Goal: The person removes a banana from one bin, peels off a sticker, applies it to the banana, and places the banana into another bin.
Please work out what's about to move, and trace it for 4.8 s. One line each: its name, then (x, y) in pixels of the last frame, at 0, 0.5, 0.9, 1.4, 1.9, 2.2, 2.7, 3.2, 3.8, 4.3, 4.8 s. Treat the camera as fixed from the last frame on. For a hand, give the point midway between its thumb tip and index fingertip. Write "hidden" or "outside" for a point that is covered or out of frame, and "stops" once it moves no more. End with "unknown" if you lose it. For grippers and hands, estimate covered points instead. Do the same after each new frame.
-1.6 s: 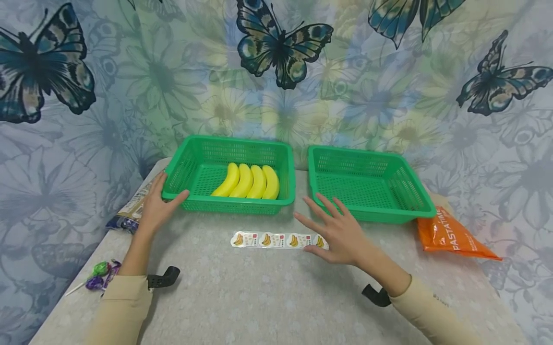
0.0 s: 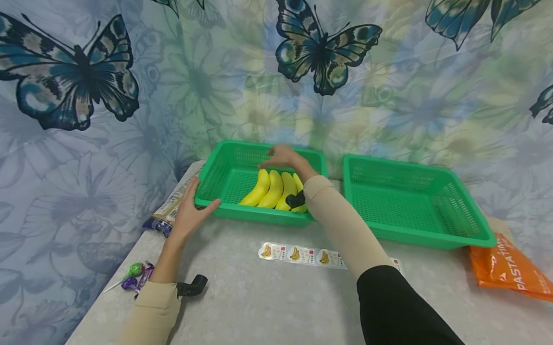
yellow banana: (259, 189) (256, 189) (255, 189) (256, 186) (272, 177) (291, 182) (324, 227) (342, 294) (349, 317) stops
right hand: (256, 162) (250, 179) (248, 181) (250, 177) (267, 167) (286, 169) (318, 212) (333, 273) (338, 297) (336, 289) (337, 290)

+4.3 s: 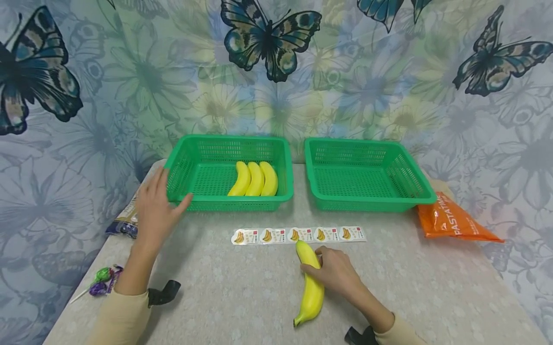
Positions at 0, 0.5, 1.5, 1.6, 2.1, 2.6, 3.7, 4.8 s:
white sticker with banana picture: (245, 237) (245, 237) (245, 237) (245, 237) (245, 237) (244, 237) (246, 237) (279, 234)
left hand: (176, 183) (234, 232) unknown
right hand: (301, 262) (302, 262) (294, 243) (283, 236) (236, 234) (235, 240) (239, 235) (272, 225)

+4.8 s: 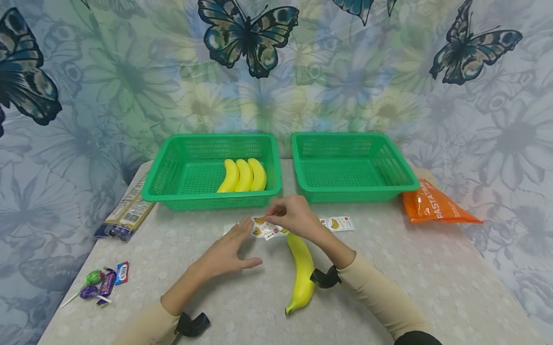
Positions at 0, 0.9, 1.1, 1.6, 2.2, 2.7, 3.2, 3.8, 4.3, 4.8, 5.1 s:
white sticker with banana picture: (267, 228) (282, 234) (287, 238) (301, 262) (303, 266) stops
left hand: (250, 240) (290, 263) (291, 264) (290, 264) (290, 259) (290, 255) (291, 255) (292, 251) (293, 248) (292, 247) (293, 221)
right hand: (258, 220) (276, 225) (283, 231) (298, 254) (300, 259) (301, 258) (301, 257) (300, 258) stops

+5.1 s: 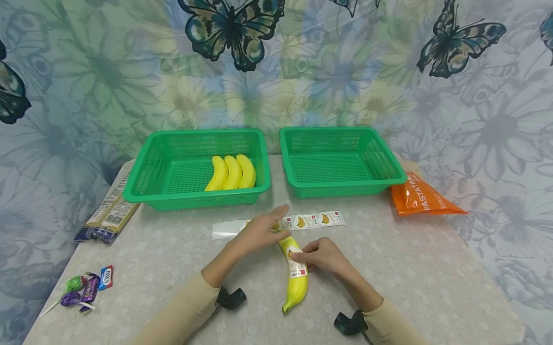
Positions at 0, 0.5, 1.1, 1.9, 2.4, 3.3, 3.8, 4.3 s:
yellow banana: (297, 272) (297, 272) (298, 272) (333, 223) (355, 147) (355, 163) stops
white sticker with banana picture: (297, 264) (297, 263) (297, 263) (329, 216) (354, 142) (356, 160) (360, 164) (359, 164)
left hand: (283, 219) (296, 167) stops
right hand: (287, 257) (289, 261) (288, 259) (318, 210) (344, 141) (349, 162) (353, 163) unknown

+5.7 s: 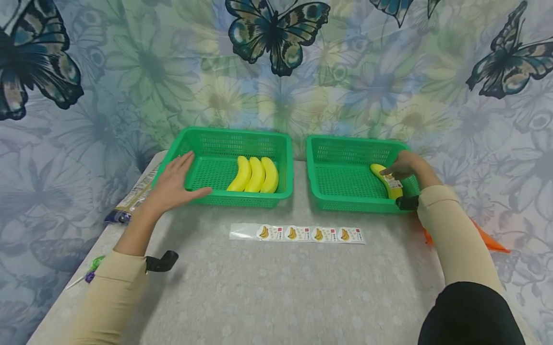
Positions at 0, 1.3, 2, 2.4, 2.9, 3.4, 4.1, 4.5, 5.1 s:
yellow banana: (242, 174) (242, 174) (242, 174) (240, 176) (238, 177) (238, 177) (240, 158) (258, 162) (302, 185)
right hand: (377, 175) (306, 158) (227, 152) (232, 166) (229, 167) (229, 168) (234, 149) (251, 148) (290, 175)

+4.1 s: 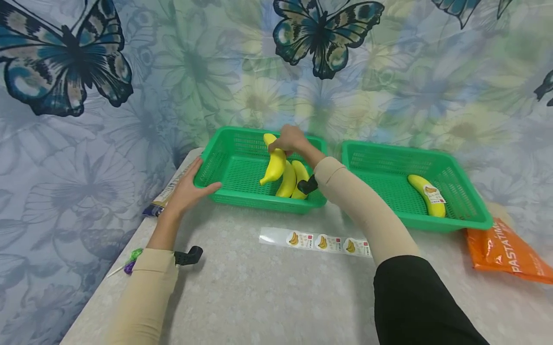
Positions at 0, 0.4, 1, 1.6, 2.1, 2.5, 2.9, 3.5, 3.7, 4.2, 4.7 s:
yellow banana: (276, 161) (297, 167) (343, 195) (347, 261) (347, 292) stops
right hand: (269, 151) (289, 152) (330, 183) (334, 237) (334, 270) (335, 272) (335, 272) (335, 272) (335, 271) (335, 270) (317, 239)

